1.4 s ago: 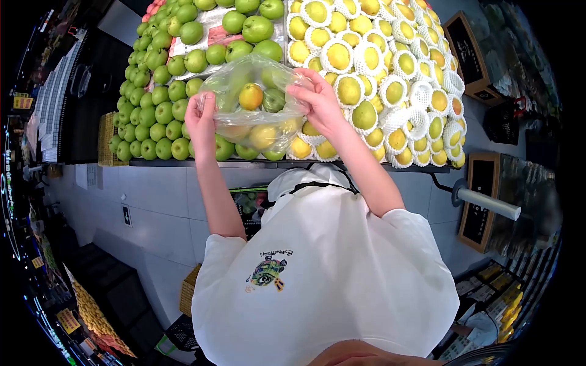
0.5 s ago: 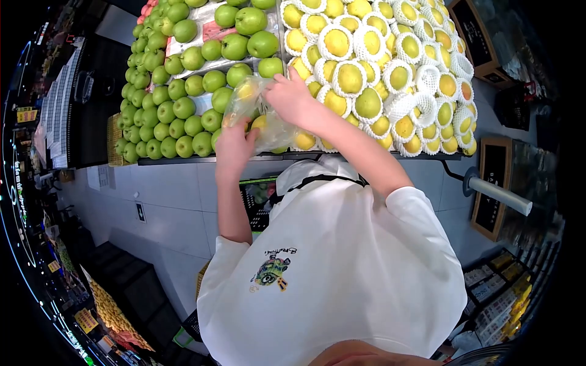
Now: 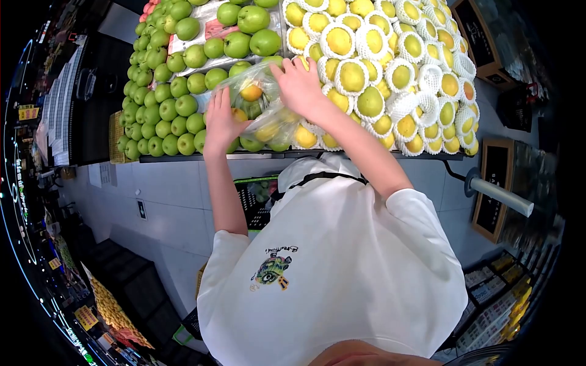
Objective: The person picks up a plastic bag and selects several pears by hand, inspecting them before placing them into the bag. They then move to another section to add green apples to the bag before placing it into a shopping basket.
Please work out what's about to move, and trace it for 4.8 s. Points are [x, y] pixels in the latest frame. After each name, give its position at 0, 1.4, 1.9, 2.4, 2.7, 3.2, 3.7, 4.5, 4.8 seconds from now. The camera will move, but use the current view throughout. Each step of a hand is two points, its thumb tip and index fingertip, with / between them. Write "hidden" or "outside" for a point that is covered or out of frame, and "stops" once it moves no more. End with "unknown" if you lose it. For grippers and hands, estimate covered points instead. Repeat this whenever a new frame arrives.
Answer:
green pear: [446, 113] [446, 113] [446, 113] [446, 113] [446, 113] [446, 113] [446, 113] [448, 132] [454, 139]
white foam net sleeve: [446, 113] [446, 113] [446, 113] [446, 113] [446, 113] [446, 113] [445, 111] [441, 130] [434, 127]
left hand: [247, 119]/[229, 83] [273, 124]/[265, 96] [290, 108]/[284, 90] [414, 118]/[416, 110] [427, 90]/[430, 80] [413, 85]/[418, 75] [413, 86]/[416, 79] [454, 118]/[448, 110] [445, 106]/[441, 108]
right hand: [288, 89]/[273, 62] [291, 122]/[280, 92] [392, 138]/[391, 129] [397, 140]/[394, 131] [408, 142]/[405, 136] [443, 128]/[443, 124] [447, 118]/[457, 110] [450, 145]/[464, 127] [472, 146]/[457, 129]

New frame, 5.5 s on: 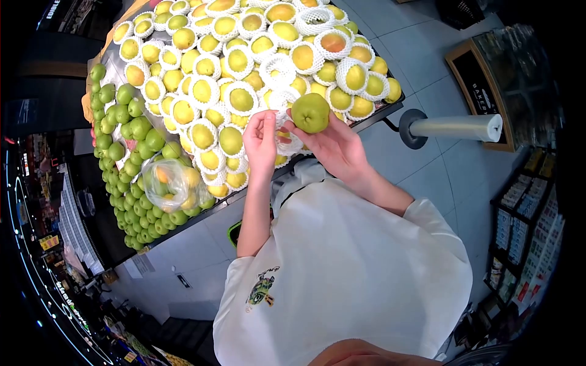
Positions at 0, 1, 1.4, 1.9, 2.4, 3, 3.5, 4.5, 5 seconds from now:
green pear: [310, 113] [323, 114] [306, 126] [305, 125] [299, 133] [303, 132] [302, 147] [319, 89] [320, 89]
white foam net sleeve: [287, 135] [289, 125] [287, 128] [293, 124] [293, 128] [297, 124] [296, 131] [319, 89] [320, 89]
left hand: [269, 114]/[278, 114] [278, 117]/[274, 106] [276, 119]/[265, 104] [278, 121]/[270, 106] [270, 121]/[264, 106] [276, 128]/[279, 114] [283, 130]/[279, 121] [299, 86]/[304, 73] [265, 152]/[267, 147]
right hand: [331, 111]/[302, 107] [324, 129]/[338, 98] [305, 145]/[312, 112] [304, 148]/[318, 115] [303, 154]/[305, 124] [310, 154]/[306, 123] [308, 169]/[298, 139] [318, 103]/[331, 77] [325, 106]/[328, 88]

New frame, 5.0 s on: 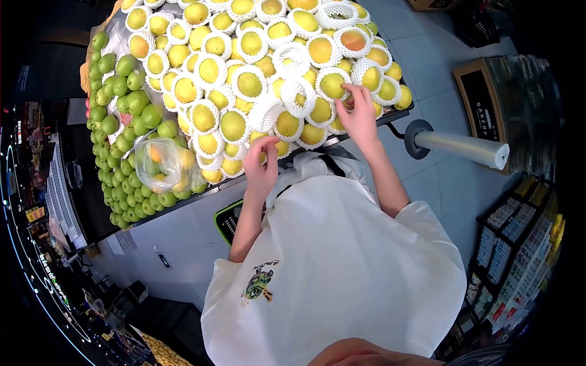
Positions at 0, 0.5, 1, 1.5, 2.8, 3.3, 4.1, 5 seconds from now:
large green pear: [249, 84] [249, 84] [249, 84] [220, 131] [236, 106] [236, 119] [228, 129] [230, 126]
left hand: [269, 143]/[272, 138] [276, 172]/[279, 168] [234, 154]/[233, 150] [235, 145]/[219, 139] [234, 146]/[222, 138] [224, 154]/[215, 147] [234, 152]/[231, 148] [214, 144]/[207, 140]
right hand: [337, 104]/[342, 86] [348, 103]/[345, 92] [340, 98]/[342, 87] [223, 131]/[215, 119] [240, 93]/[204, 110] [231, 114]/[199, 134] [220, 144]/[216, 116] [224, 140]/[219, 117]

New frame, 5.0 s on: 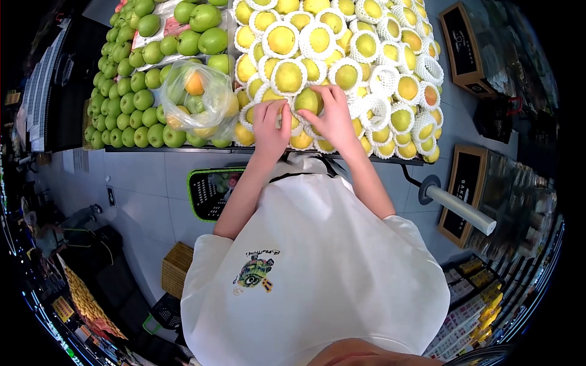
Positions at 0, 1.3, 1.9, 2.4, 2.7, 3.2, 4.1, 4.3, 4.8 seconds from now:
clear plastic bag of pears: [199, 99] [199, 99] [199, 99] [199, 99] [199, 99] [199, 99] [182, 108] [175, 108] [162, 106]
yellow pear: [288, 77] [312, 58] [303, 88] [210, 119] [190, 96] [199, 99] [186, 105] [187, 104] [170, 90]
left hand: [290, 111]/[287, 103] [290, 89]/[275, 73] [281, 106]/[267, 84] [212, 125]/[199, 105] [197, 102]/[173, 87] [201, 110]/[190, 90] [141, 91]/[143, 91] [132, 95]/[132, 95] [129, 86]/[131, 84]
right hand: [303, 113]/[313, 89] [331, 53]/[316, 48] [329, 83]/[305, 70] [258, 139]/[254, 108] [249, 142]/[246, 113] [234, 133]/[230, 115] [204, 61]/[209, 57] [201, 56]/[205, 50] [172, 64]/[172, 44]

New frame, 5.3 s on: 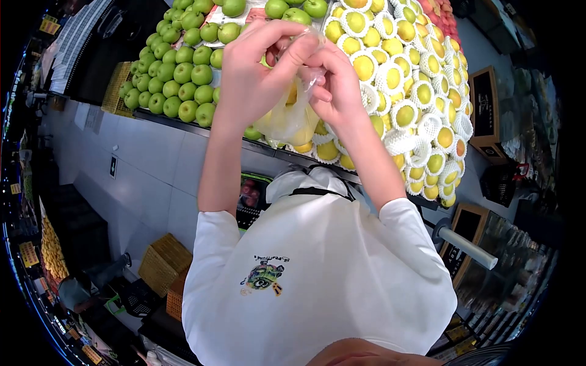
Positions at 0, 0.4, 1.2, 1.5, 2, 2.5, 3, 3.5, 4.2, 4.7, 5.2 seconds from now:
clear plastic bag of pears: [288, 108] [305, 101] [297, 131] [322, 145] [320, 160] [300, 139] [273, 146] [287, 138] [274, 155] [281, 178] [283, 229]
left hand: [309, 44]/[299, 26] [307, 157]/[290, 105] [254, 125]/[275, 133] [278, 157]/[292, 169] [338, 168]/[312, 173] [256, 101]/[272, 119] [266, 130]/[263, 149] [265, 111]/[274, 114] [285, 153]/[280, 156] [257, 166]/[262, 163] [302, 240]/[302, 230]
right hand: [308, 58]/[309, 48] [299, 89]/[304, 87] [324, 198]/[297, 195] [314, 159]/[296, 165] [344, 126]/[313, 128] [363, 117]/[336, 113] [306, 130]/[283, 136] [328, 124]/[303, 118] [293, 138]/[266, 146] [315, 141]/[306, 148] [290, 198]/[275, 210]

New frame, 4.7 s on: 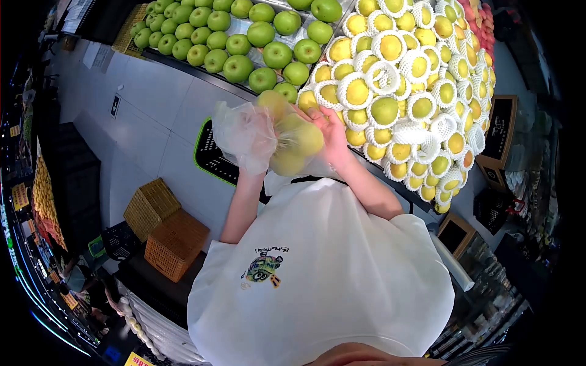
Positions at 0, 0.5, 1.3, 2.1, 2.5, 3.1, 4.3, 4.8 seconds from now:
clear plastic bag of pears: [279, 137] [273, 188] [266, 169] [254, 154] [257, 155] [250, 153] [255, 157] [255, 157]
black shopping basket with green rim and handle: [227, 157] [227, 157] [227, 157] [227, 157] [227, 157] [227, 157] [207, 159] [213, 174]
left hand: [256, 119]/[262, 117] [288, 207]/[290, 197] [247, 185]/[240, 178] [250, 160]/[246, 159] [256, 159]/[253, 157] [247, 160]/[241, 158] [229, 197]/[227, 201] [262, 203]/[255, 199]
right hand: [324, 107]/[312, 113] [284, 161]/[267, 170] [280, 156]/[276, 159] [297, 173]/[295, 174] [301, 177]/[301, 177] [301, 173]/[299, 174] [241, 152]/[236, 138] [273, 180]/[274, 174]

